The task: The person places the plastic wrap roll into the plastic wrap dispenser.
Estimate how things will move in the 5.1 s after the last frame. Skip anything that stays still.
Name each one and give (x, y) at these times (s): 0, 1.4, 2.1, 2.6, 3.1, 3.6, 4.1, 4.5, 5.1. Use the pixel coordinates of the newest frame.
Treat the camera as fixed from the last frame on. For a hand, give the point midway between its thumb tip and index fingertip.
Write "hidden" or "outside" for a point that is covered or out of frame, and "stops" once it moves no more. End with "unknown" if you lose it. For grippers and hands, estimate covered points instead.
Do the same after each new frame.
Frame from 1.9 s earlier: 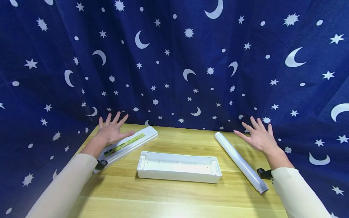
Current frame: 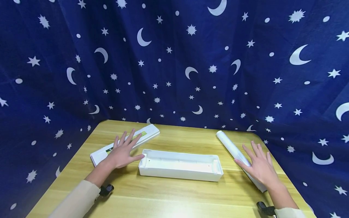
right hand: (246, 154) (252, 168) (255, 172) (254, 171) (251, 170) stops

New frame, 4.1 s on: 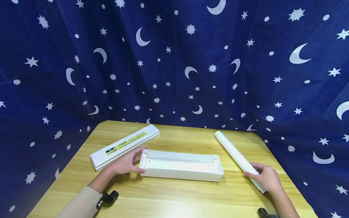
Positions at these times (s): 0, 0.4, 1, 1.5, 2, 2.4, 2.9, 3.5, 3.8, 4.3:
plastic wrap roll: (239, 159) (239, 159) (238, 158) (235, 156) (233, 151) (232, 149) (226, 148) (219, 147) (214, 149) (204, 150)
right hand: (252, 171) (252, 171) (252, 170) (249, 167) (249, 163) (249, 161) (245, 160) (239, 159) (232, 159) (224, 159)

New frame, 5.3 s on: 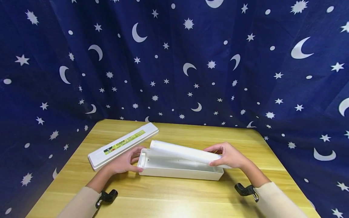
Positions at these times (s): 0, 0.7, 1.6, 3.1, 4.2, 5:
plastic wrap roll: (189, 155) (184, 160) (181, 162) stops
right hand: (211, 160) (204, 163) (199, 165) (200, 167) (203, 166) (220, 163)

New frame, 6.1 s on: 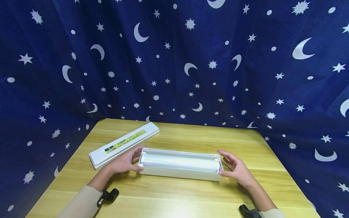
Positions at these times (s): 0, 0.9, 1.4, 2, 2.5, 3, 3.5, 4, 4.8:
left hand: (148, 159) (141, 158) (129, 154) (119, 154) (110, 155) (105, 155) (103, 154) (104, 157) (103, 160)

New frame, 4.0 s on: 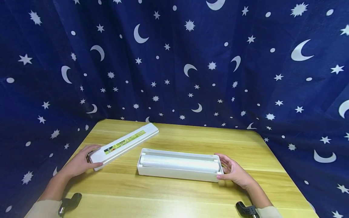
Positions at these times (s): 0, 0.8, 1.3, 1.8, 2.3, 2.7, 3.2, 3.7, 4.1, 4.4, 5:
white dispenser lid with yellow label: (125, 142) (126, 142) (126, 142) (126, 142) (127, 143) (128, 142) (129, 141) (131, 140) (132, 138) (134, 137) (137, 135)
left hand: (103, 157) (102, 160) (102, 161) (103, 161) (103, 160) (104, 159) (106, 157) (107, 156) (109, 153) (111, 151) (113, 149)

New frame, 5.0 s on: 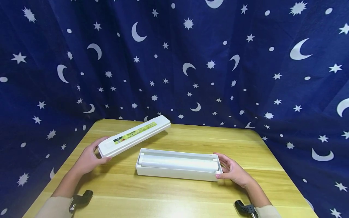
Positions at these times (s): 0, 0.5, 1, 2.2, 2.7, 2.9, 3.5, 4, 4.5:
white dispenser lid with yellow label: (136, 134) (140, 134) (147, 136) (159, 139) (162, 139) (162, 139) (167, 144) (169, 147) (171, 148)
left hand: (112, 149) (115, 148) (118, 148) (128, 150) (131, 149) (132, 148) (135, 151) stops
right hand: (220, 166) (220, 166) (220, 166) (220, 166) (217, 157) (215, 150) (209, 140) (210, 147) (212, 149)

